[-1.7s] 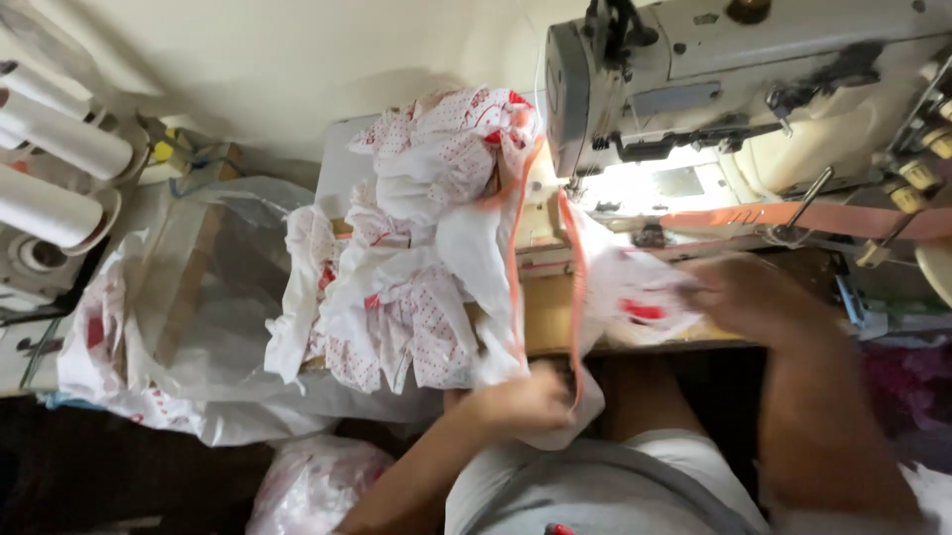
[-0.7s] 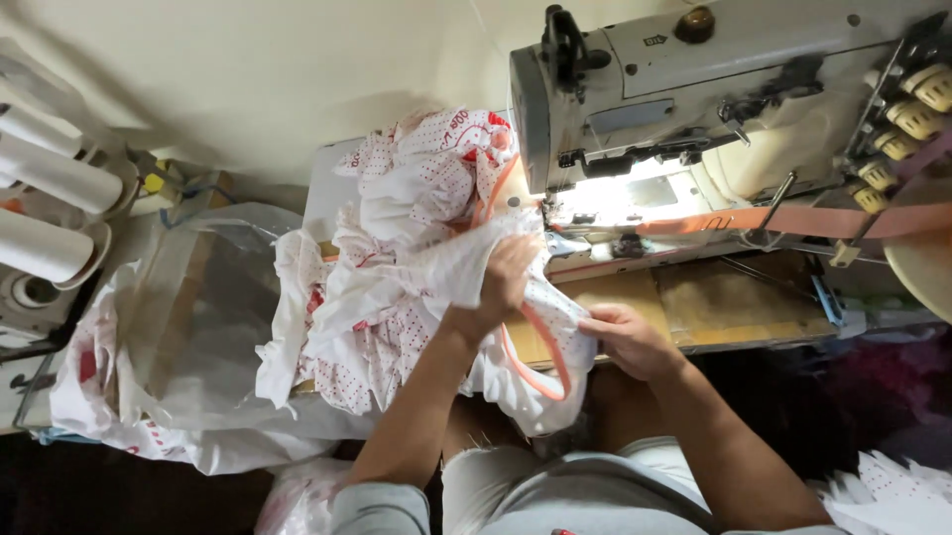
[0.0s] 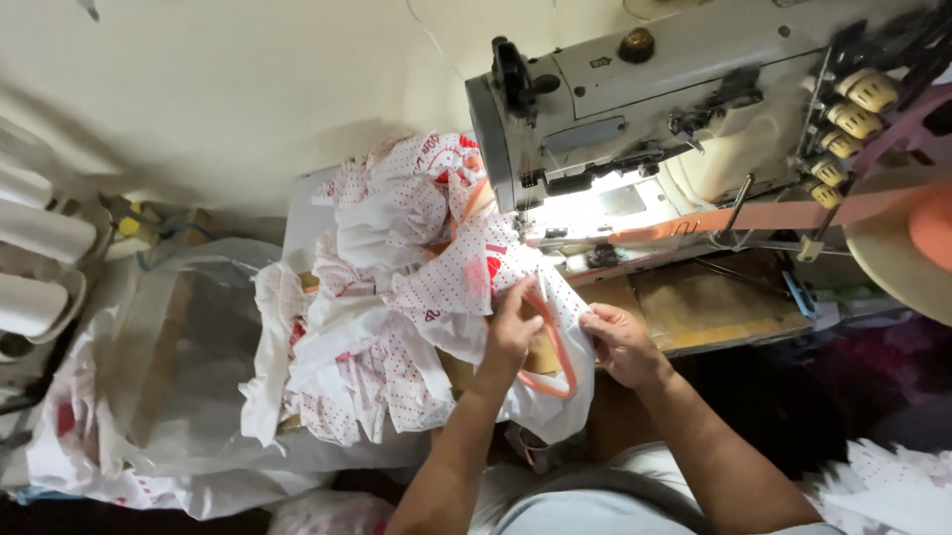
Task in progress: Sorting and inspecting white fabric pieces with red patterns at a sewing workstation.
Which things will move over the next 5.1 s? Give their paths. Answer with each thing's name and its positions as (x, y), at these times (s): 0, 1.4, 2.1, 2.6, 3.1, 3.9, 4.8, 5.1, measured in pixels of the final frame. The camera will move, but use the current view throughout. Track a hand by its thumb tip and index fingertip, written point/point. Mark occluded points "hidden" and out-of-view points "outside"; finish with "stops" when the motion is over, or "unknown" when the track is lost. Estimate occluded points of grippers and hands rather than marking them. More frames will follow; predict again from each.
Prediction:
white garment with red dots and orange trim: (506, 297) (483, 291) (463, 259) (409, 222) stops
white garment with red dots and orange trim: (369, 357) (369, 357) (369, 357) (383, 341) (426, 367) (389, 369) (400, 364) (418, 335)
left hand: (541, 322)/(535, 278) (497, 352)/(505, 342) (461, 263)/(452, 230) (384, 291)/(376, 269) (449, 392)/(461, 358) (410, 326)/(397, 317) (416, 297)/(419, 290) (484, 251)/(470, 227)
right hand: (579, 319)/(581, 327) (563, 312)/(559, 293) (556, 321)/(541, 306) (546, 328)/(533, 321) (426, 332)/(424, 277) (487, 375)/(488, 378) (497, 389)/(503, 387) (513, 342)/(510, 330)

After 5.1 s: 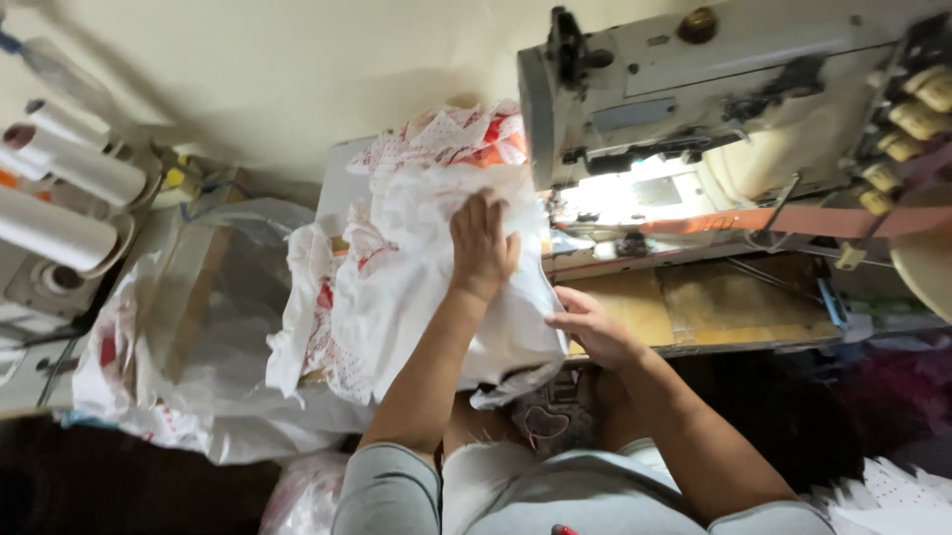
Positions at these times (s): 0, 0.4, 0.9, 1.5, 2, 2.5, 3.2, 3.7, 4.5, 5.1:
white garment with red dots and orange trim: (446, 305) (470, 308) (498, 291) (521, 249) (554, 297) (547, 295) (534, 273) (489, 222) (461, 191) (527, 296)
left hand: (517, 231)/(506, 205) (552, 263)/(553, 238) (512, 313)/(515, 289) (503, 220)/(499, 211) (544, 346)/(555, 352) (543, 362)/(556, 360) (518, 339)/(531, 321) (525, 202)/(522, 184) (515, 189)/(513, 177) (531, 313)/(524, 278)
right hand: (539, 320)/(538, 308) (578, 328)/(581, 342) (583, 311)/(578, 319) (568, 266)/(566, 268) (647, 352)/(650, 358) (571, 314)/(560, 298) (579, 291)/(570, 301) (576, 293)/(572, 300) (566, 270)/(561, 244) (588, 344)/(580, 343)

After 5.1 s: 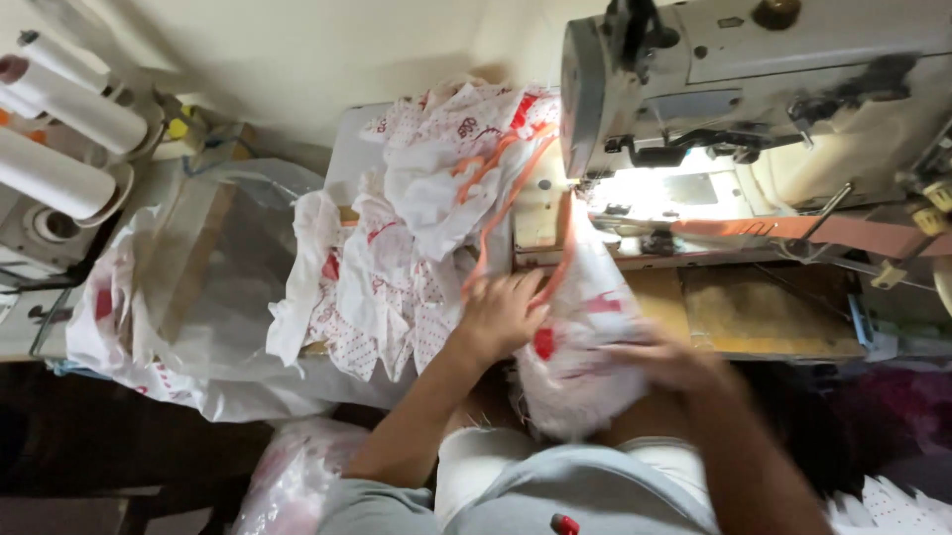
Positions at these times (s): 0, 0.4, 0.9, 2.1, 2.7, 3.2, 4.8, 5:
white garment with red dots and orange trim: (543, 290) (511, 306) (491, 289) (546, 268) (533, 261) (532, 258) (495, 182) (490, 178)
left hand: (545, 308)/(540, 270) (543, 406)/(547, 400) (530, 284)/(537, 278) (540, 240)/(546, 203) (548, 208)/(545, 183) (553, 344)/(558, 337) (449, 160)/(442, 110) (406, 226)/(411, 224)
right hand: (604, 347)/(596, 344) (550, 329)/(512, 281) (549, 351)/(541, 344) (616, 289)/(620, 296) (583, 287)/(586, 292) (590, 302)/(599, 302) unknown

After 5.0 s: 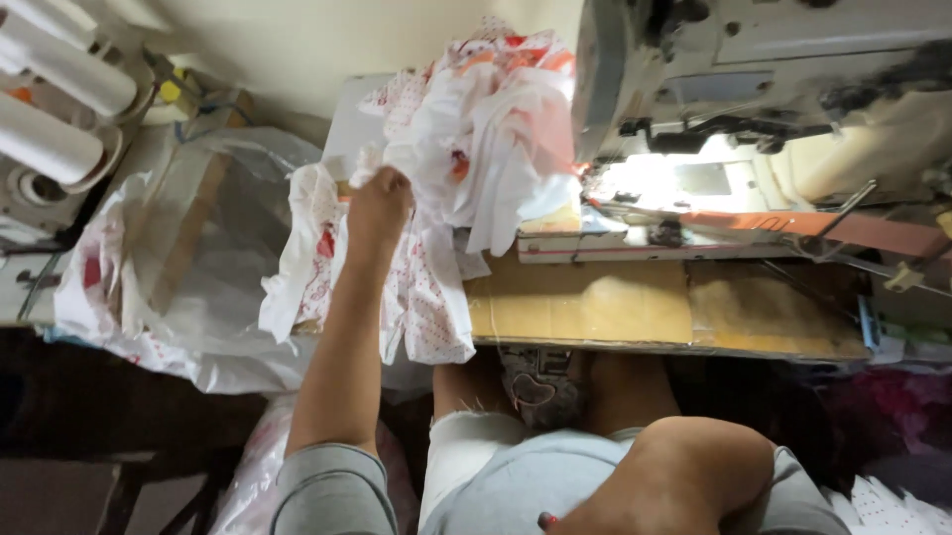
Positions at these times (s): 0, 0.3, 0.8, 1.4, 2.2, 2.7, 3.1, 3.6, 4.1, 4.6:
white garment with red dots and heart print: (421, 290) (387, 295) (389, 288) (393, 308) (424, 520) (403, 339) (423, 339) (511, 278) (533, 272) (565, 233)
left hand: (406, 192)/(410, 190) (426, 258)/(428, 251) (451, 287)/(438, 271) (463, 308)/(448, 283) (304, 255)/(317, 236) (470, 407)/(478, 410) (440, 373)/(448, 358) (557, 218)/(575, 198) (590, 243)/(590, 203) (500, 268)/(497, 260)
right hand: outside (477, 358)/(477, 355) (459, 216)/(462, 198) (489, 270)/(478, 238) (542, 349)/(524, 336) (527, 280)/(525, 274) (555, 295)/(548, 291) (572, 302)/(568, 292) (611, 308)/(602, 310) (596, 287)/(586, 289)

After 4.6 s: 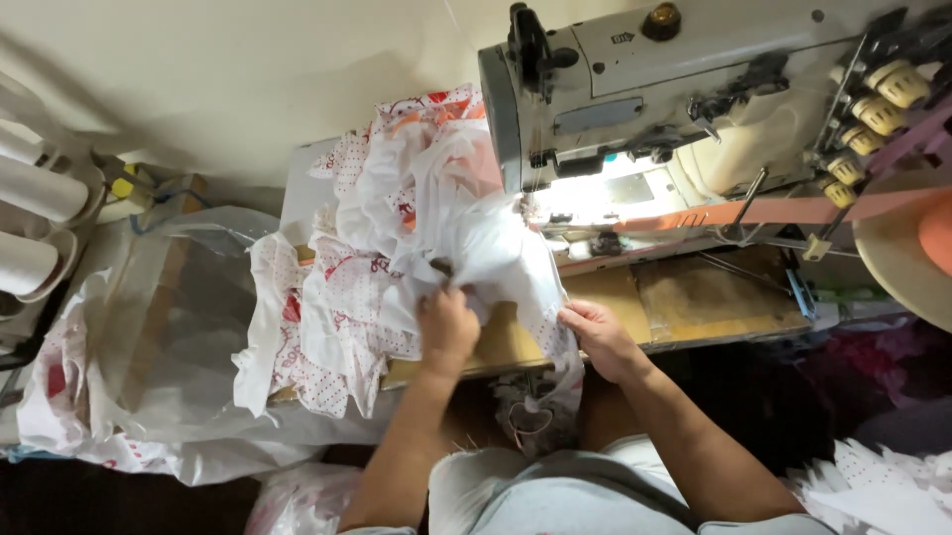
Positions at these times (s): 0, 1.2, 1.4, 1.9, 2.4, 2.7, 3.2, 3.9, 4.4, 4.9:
white garment with red dots and heart print: (491, 275) (519, 292) (533, 303) (520, 286) (491, 262) (481, 224) (467, 213) (474, 277) (555, 302) (443, 294)
left hand: (465, 308)/(461, 301) (510, 373)/(526, 374) (515, 370)/(531, 373) (507, 374)/(531, 360) (490, 257)/(487, 253) (479, 194)/(490, 180) (503, 223)/(512, 204) (489, 323)/(489, 327) (511, 420)/(513, 409) (425, 378)/(420, 368)
right hand: (556, 311)/(547, 315) (575, 366)/(553, 353) (670, 346)/(670, 351) (546, 297)/(543, 310) (552, 290)/(549, 305) (543, 270)/(542, 285) (548, 273)/(549, 249) (538, 290)/(522, 282) (674, 301)/(670, 309) (486, 333)/(485, 320)

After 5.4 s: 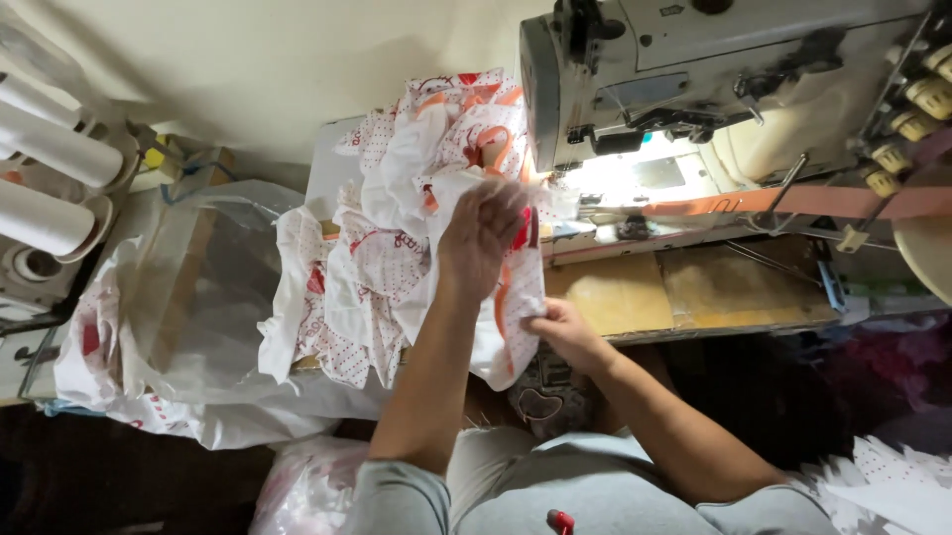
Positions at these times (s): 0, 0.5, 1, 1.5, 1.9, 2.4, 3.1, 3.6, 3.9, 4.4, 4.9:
left hand: (474, 209)/(486, 197) (506, 202)/(505, 183) (509, 250)/(522, 240) (538, 260)/(551, 244) (514, 236)/(523, 235) (522, 252)/(534, 234) (521, 276)/(519, 282) (528, 280)/(531, 277) (522, 263)/(529, 255) (535, 259)/(552, 241) (543, 257)/(543, 223)
right hand: (517, 327)/(512, 317) (533, 290)/(531, 248) (555, 283)/(549, 265) (542, 289)/(552, 222) (536, 298)/(529, 286) (544, 269)/(542, 236) (544, 239)/(533, 249) (539, 235)/(538, 231) (587, 219)/(589, 221) (544, 282)/(539, 267) (570, 304)/(563, 292)

